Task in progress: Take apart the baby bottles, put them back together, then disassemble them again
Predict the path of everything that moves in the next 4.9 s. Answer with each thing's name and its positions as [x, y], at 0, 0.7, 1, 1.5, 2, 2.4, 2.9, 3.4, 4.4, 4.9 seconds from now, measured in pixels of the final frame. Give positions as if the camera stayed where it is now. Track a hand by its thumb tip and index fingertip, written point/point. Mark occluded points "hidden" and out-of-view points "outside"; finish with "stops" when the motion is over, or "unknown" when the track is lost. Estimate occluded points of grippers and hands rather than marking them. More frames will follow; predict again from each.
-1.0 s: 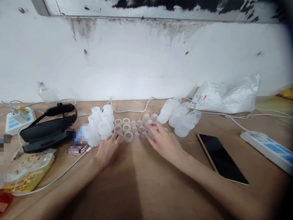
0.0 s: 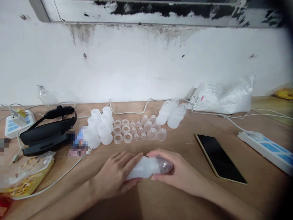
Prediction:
frosted baby bottle body: [140, 168] [105, 169] [108, 171] [114, 168] [129, 152] [127, 156] [100, 163] [78, 159] [81, 157] [81, 157]
clear dome bottle cap: [165, 166] [181, 148] [170, 147] [166, 142] stops
translucent screw ring: [154, 166] [123, 158] [127, 158] [132, 156] [143, 150] [142, 154] [150, 147] [151, 157] [151, 162] [153, 159]
clear silicone nipple: [163, 166] [130, 154] [134, 154] [139, 153] [144, 153] [148, 153] [154, 146] [155, 157] hidden hidden
left hand: [140, 180]/[144, 155] [109, 162]/[117, 162] [111, 165]/[117, 163] [119, 168]/[123, 158] [130, 162]/[132, 145] [129, 163]/[129, 151] [98, 173]/[99, 155] [84, 164]/[78, 151] [65, 172]/[66, 169] [85, 170]/[76, 164]
right hand: [153, 178]/[148, 158] [174, 155]/[169, 144] [167, 149]/[168, 133] [163, 142]/[167, 127] [140, 149]/[145, 157] [143, 162]/[136, 139] [154, 154]/[144, 150] [153, 162]/[143, 154] [153, 168]/[142, 159] [155, 164]/[145, 157]

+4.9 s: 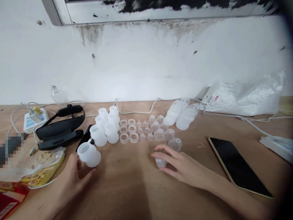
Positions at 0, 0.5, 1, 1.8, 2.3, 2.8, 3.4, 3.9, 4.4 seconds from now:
frosted baby bottle body: [89, 155] [93, 149] stops
translucent screw ring: [160, 161] [152, 158] [140, 154] [135, 148] stops
clear silicone nipple: hidden [158, 156] [143, 154] [146, 144] [144, 147] stops
frosted baby bottle body: [185, 120] [185, 120] [185, 120] [185, 120] [185, 120] [168, 124] [148, 129] [150, 130] [183, 157]
clear dome bottle cap: [195, 109] [195, 109] [195, 109] [195, 109] [195, 109] [176, 126] [153, 148] [163, 147] [230, 177]
translucent screw ring: [191, 113] [191, 113] [191, 113] [191, 113] [191, 113] [173, 125] [151, 140] [158, 141] [209, 167]
left hand: [92, 167]/[85, 161] [102, 170]/[93, 158] [142, 160]/[142, 150] [135, 153]/[133, 143] [135, 153]/[134, 141] [138, 158]/[140, 146] [152, 178]/[153, 151] [144, 157]/[150, 149] [145, 144]/[148, 147]
right hand: [163, 167]/[152, 158] [154, 163]/[149, 153] [145, 157]/[138, 153] [147, 146]/[144, 137] [151, 139]/[151, 130] unknown

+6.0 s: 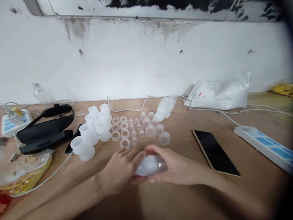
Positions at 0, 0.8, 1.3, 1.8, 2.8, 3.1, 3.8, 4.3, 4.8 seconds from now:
frosted baby bottle body: [83, 149] [83, 149] [83, 149] [83, 149] [83, 149] [83, 149] [83, 149] [83, 149] [86, 141]
frosted baby bottle body: [143, 166] [122, 168] [109, 168] [124, 160] [105, 152] [105, 151] [98, 141] [99, 140] [101, 138]
clear dome bottle cap: [160, 164] [170, 153] [153, 142] [154, 140] stops
translucent screw ring: [153, 164] [134, 162] [123, 161] [136, 158] [147, 159] stops
clear silicone nipple: [160, 164] [141, 159] [130, 155] [137, 157] [148, 159] stops
right hand: [151, 177]/[145, 158] [157, 164]/[156, 155] [153, 145]/[152, 138] [136, 159]/[135, 161] [151, 164]/[140, 150] [150, 164]/[140, 153] [146, 164]/[139, 151] [146, 161]/[139, 152] [148, 160]/[146, 158]

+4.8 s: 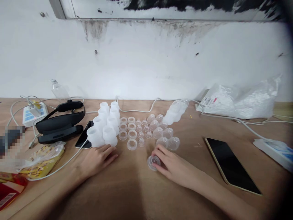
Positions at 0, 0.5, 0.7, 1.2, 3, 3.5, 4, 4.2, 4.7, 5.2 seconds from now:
translucent screw ring: [154, 162] [143, 167] [142, 164] [123, 156] [122, 148] stops
clear silicone nipple: [155, 161] [147, 166] [146, 158] [152, 150] [151, 146] stops
frosted baby bottle body: [169, 117] [169, 117] [169, 117] [169, 117] [139, 181] [129, 172] [121, 164] [136, 155] [135, 153] [111, 184]
clear dome bottle cap: [177, 105] [177, 105] [177, 105] [177, 105] [174, 198] [185, 161] [181, 162] stops
translucent screw ring: [174, 109] [174, 109] [174, 109] [174, 109] [155, 183] [142, 171] [132, 161] [149, 156] [148, 153] [161, 160]
clear silicone nipple: hidden hidden hidden hidden [170, 194] [152, 174] [140, 160] [144, 159] [156, 155] [170, 167]
left hand: [115, 155]/[115, 153] [148, 174]/[144, 162] [144, 171]/[143, 161] [118, 158]/[122, 157] [139, 197]/[145, 186] unknown
right hand: [156, 163]/[153, 161] [149, 166]/[145, 165] [149, 157]/[148, 159] [152, 149]/[148, 144] [159, 213]/[148, 175] [181, 163]/[180, 145] [174, 151]/[181, 133] [150, 159]/[147, 157] [147, 166]/[142, 142] [161, 170]/[149, 166]

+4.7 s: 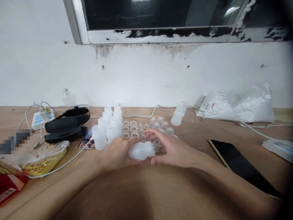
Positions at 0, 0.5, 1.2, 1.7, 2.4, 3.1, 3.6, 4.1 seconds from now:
frosted baby bottle body: [137, 151] [113, 180] [95, 149] stops
translucent screw ring: [150, 149] [163, 153] [151, 168] [142, 162] [137, 155] stops
clear silicone nipple: [157, 148] [171, 155] [153, 167] [146, 160] [147, 151] stops
frosted baby bottle body: [178, 117] [178, 117] [178, 117] [178, 117] [178, 117] [178, 117] [178, 117] [155, 170]
clear dome bottle cap: [183, 106] [183, 106] [183, 106] [183, 106] [183, 106] [183, 106] [183, 105] [193, 173]
translucent screw ring: [181, 111] [181, 111] [181, 111] [181, 111] [181, 111] [181, 111] [182, 110] [175, 170]
left hand: [143, 162]/[141, 145] [118, 183]/[118, 160] [101, 155]/[87, 139] [144, 168]/[145, 158] [134, 161]/[138, 157] [135, 158]/[138, 154] [145, 175]/[150, 171] [157, 182]/[158, 145]
right hand: [149, 156]/[144, 136] [163, 160]/[152, 156] [152, 170]/[145, 163] [148, 158]/[146, 161] [149, 154]/[145, 146] [148, 154]/[144, 145] [178, 111]/[179, 101] [171, 177]/[171, 157]

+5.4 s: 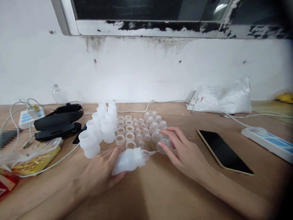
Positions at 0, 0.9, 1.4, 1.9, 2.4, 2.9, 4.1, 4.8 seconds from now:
frosted baby bottle body: [125, 161] [135, 163] [132, 149] [124, 164] [110, 154] [105, 141] stops
translucent screw ring: [140, 157] [151, 162] [148, 148] [158, 150] [151, 164] [151, 165] [141, 165] [122, 153]
clear silicone nipple: [147, 155] [152, 150] [155, 148] [166, 149] [153, 162] [152, 163] [149, 163] [149, 143]
left hand: [125, 168]/[129, 149] [128, 172]/[136, 150] [133, 158]/[135, 140] [126, 170]/[126, 156] [118, 162]/[111, 147] [119, 187]/[123, 175] [143, 171]/[142, 160] [118, 156]/[120, 156]
right hand: [161, 143]/[158, 133] [143, 156]/[144, 168] [148, 146]/[143, 146] [164, 156]/[153, 153] [153, 172]/[150, 159] [151, 172]/[148, 159] [146, 167]/[144, 163] [150, 145]/[152, 142]

